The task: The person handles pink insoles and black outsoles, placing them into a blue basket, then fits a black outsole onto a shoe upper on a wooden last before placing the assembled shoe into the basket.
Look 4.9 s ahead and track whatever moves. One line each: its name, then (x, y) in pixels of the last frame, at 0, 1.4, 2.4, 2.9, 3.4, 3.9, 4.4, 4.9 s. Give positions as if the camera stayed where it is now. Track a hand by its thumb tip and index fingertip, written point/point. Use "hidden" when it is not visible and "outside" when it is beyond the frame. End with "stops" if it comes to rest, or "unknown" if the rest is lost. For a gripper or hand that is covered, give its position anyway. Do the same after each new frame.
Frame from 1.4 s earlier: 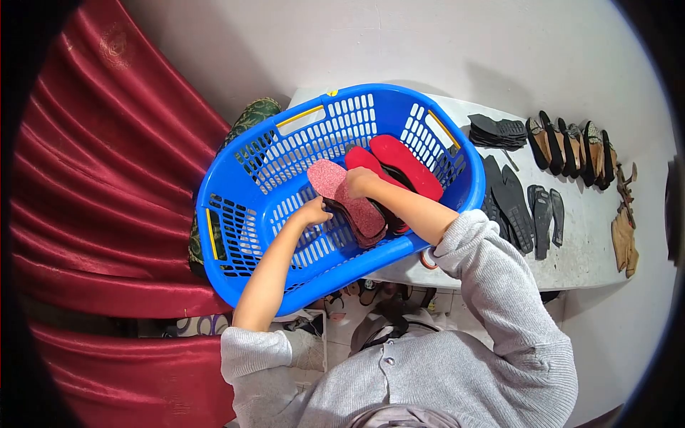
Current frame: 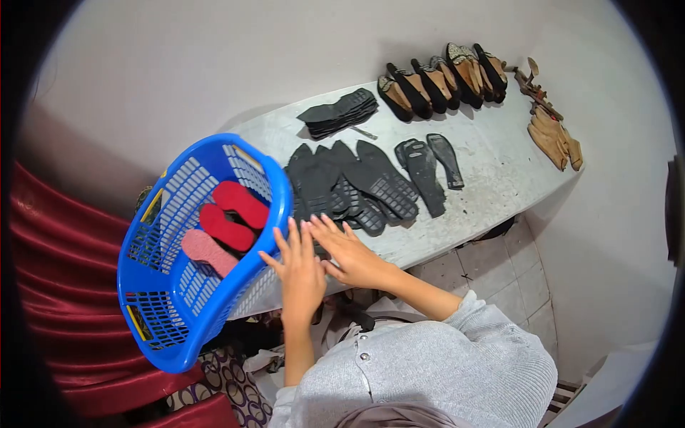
black round-toed outsole: (424, 177) (427, 174) (395, 202) (395, 177) stops
left hand: (315, 260)/(302, 226) (420, 209)/(407, 194) (386, 195)/(390, 185) (382, 169)/(392, 168) (376, 165)/(392, 160) (386, 167)/(396, 165) (384, 164)/(395, 161) (366, 167)/(391, 158)
right hand: (326, 263)/(310, 223) (449, 203)/(438, 179) (437, 221)/(420, 205) (415, 200)/(408, 171) (416, 129)/(416, 126) (409, 97)/(410, 104) (405, 82)/(407, 88) (434, 100)/(430, 93)

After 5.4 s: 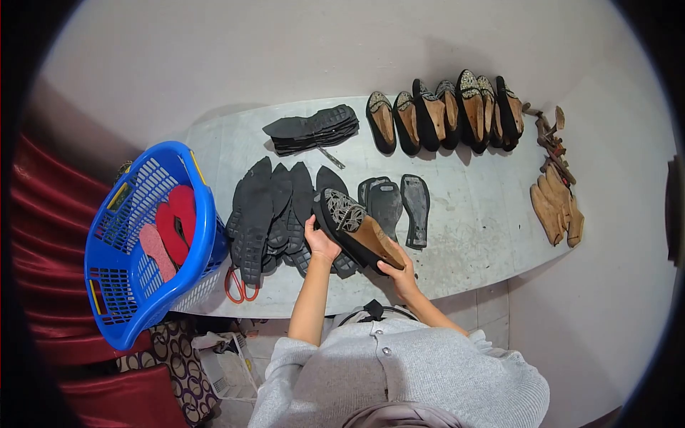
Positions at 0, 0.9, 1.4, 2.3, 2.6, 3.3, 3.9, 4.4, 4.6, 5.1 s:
embroidered black shoe upper on wooden last: (359, 230) (346, 227) (344, 226) (340, 230) (341, 231) (346, 234) (335, 250) (331, 250) stops
left hand: (312, 213)/(335, 203) (308, 210)/(334, 200) (309, 210)/(331, 200) (304, 212)/(330, 202) (307, 211)/(332, 201) (300, 210)/(328, 201) (304, 225)/(310, 222) (307, 227)/(309, 226) (304, 227)/(306, 227) (299, 232)/(303, 230)
right hand: (378, 264)/(385, 239) (359, 262)/(369, 238) (357, 262)/(369, 238) (354, 267)/(364, 243) (355, 267)/(366, 242) (365, 270)/(372, 239) (372, 249)/(366, 241) (355, 261)/(369, 247) stops

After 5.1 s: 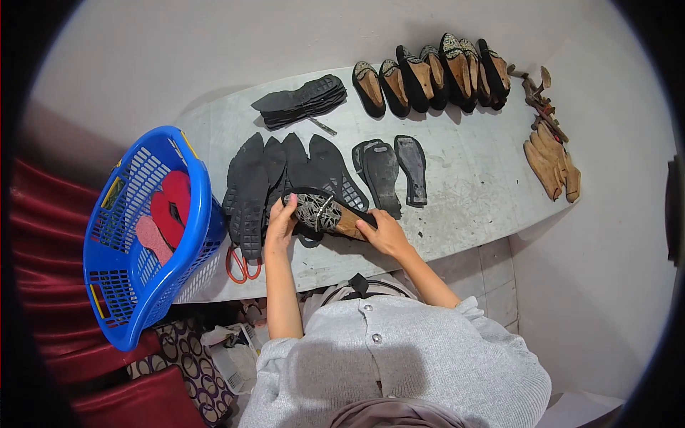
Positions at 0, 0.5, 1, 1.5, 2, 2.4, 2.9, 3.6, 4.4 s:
embroidered black shoe upper on wooden last: (329, 214) (329, 216) (326, 214) (327, 211) (332, 211) (343, 204) (331, 210) stops
left hand: (297, 195)/(301, 194) (303, 198)/(302, 189) (273, 190)/(303, 182) (277, 190)/(306, 182) (281, 187)/(308, 181) (285, 192)/(306, 181) (280, 186)/(312, 176) (271, 187)/(308, 177) (284, 179)/(313, 177)
right hand: (357, 223)/(371, 213) (358, 229)/(374, 215) (349, 239)/(348, 199) (349, 236)/(349, 198) (353, 237)/(354, 199) (359, 229)/(365, 193) (354, 235)/(355, 197) stops

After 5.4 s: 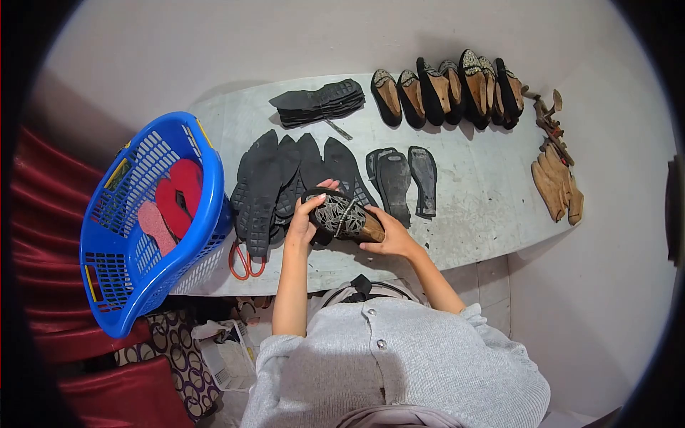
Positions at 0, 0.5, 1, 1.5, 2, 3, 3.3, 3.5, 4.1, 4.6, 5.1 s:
black round-toed outsole: hidden hidden hidden hidden hidden hidden hidden hidden (354, 214) (365, 208) (371, 195)
embroidered black shoe upper on wooden last: (342, 217) (342, 218) (342, 216) (342, 217) (343, 215) (345, 227) (343, 225) (341, 227) (340, 227) (345, 229) (351, 228)
left hand: (324, 196)/(331, 181) (323, 198)/(331, 183) (324, 186)/(326, 185) (326, 195)/(320, 194) (328, 191)/(320, 197) (322, 236)/(323, 205) (318, 234)/(318, 208) (317, 236)/(315, 210) (333, 208)/(311, 191) (347, 212)/(321, 187) (359, 216)/(330, 184)
right hand: (363, 245)/(368, 205) (365, 246)/(367, 213) (363, 244)/(368, 212) (367, 247)/(375, 212) (364, 241)/(381, 223) (380, 245)/(376, 204) (380, 243)/(375, 206) (380, 245)/(376, 209) (367, 229)/(362, 227) (377, 218)/(374, 212) (397, 203)/(392, 196)

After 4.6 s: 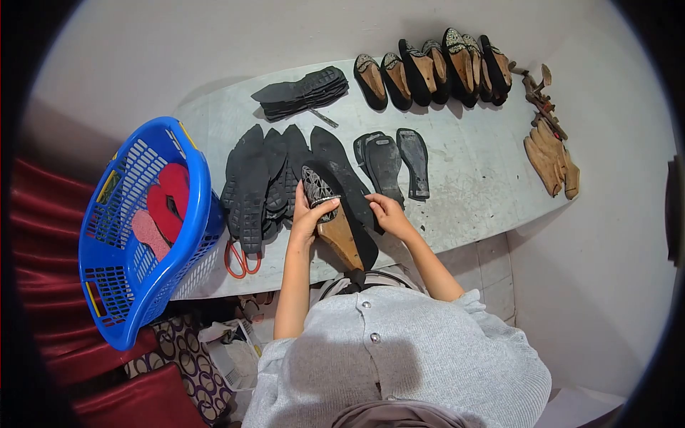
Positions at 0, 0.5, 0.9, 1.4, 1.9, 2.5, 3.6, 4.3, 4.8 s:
black round-toed outsole: (354, 195) (361, 181) (389, 168) (379, 166) stops
embroidered black shoe upper on wooden last: (336, 218) (343, 216) (329, 223) (327, 201) (360, 197) (366, 190) (354, 186) (316, 196) (306, 200)
black pointed treaded outsole: hidden hidden hidden (287, 160) (287, 160) (287, 160) (302, 185) (293, 206) (273, 190)
black pointed treaded outsole: (249, 186) (249, 186) (249, 186) (249, 186) (251, 171) (245, 181) (243, 168) stops
left hand: (336, 200)/(309, 178) (349, 203)/(317, 174) (332, 203)/(296, 184) (334, 185)/(297, 178) (270, 211)/(239, 200) (298, 196)/(276, 189) (297, 192)/(310, 184) (290, 194)/(306, 184) (274, 175)/(282, 164)
right hand: (369, 204)/(365, 198) (388, 187)/(382, 180) (409, 178)/(406, 170) (342, 245)/(348, 188) (372, 216)/(369, 186) (373, 211)/(369, 190) (363, 208)/(362, 176) (322, 225)/(333, 180) (320, 234)/(326, 184)

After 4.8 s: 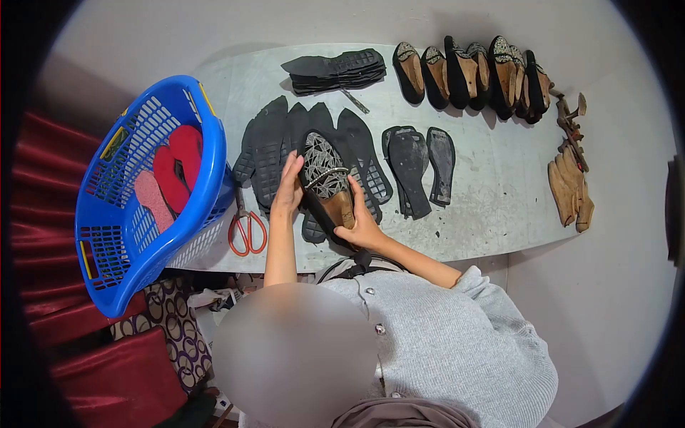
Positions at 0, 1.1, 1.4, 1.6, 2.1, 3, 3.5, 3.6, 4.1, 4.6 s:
embroidered black shoe upper on wooden last: (327, 187) (316, 195) (311, 196) (306, 192) (322, 186) (341, 198) (353, 205) (353, 205) stops
black pointed treaded outsole: (303, 182) hidden hidden hidden (326, 152) (343, 170) (359, 178) (362, 178) (365, 177) (372, 186)
left hand: (297, 156)/(306, 143) (302, 165)/(297, 145) (292, 169)/(286, 147) (284, 168)/(276, 142) (301, 176)/(286, 144) (311, 199)/(308, 164) (310, 205)/(324, 176) (312, 205)/(324, 177) stops
right hand: (337, 227)/(351, 175) (324, 240)/(335, 185) (322, 245)/(330, 201) (322, 243)/(331, 192) (352, 232)/(357, 178) (376, 228)/(369, 180) (389, 223)/(391, 179) (392, 226)/(396, 183) (395, 225)/(397, 183) (399, 227)/(396, 185)

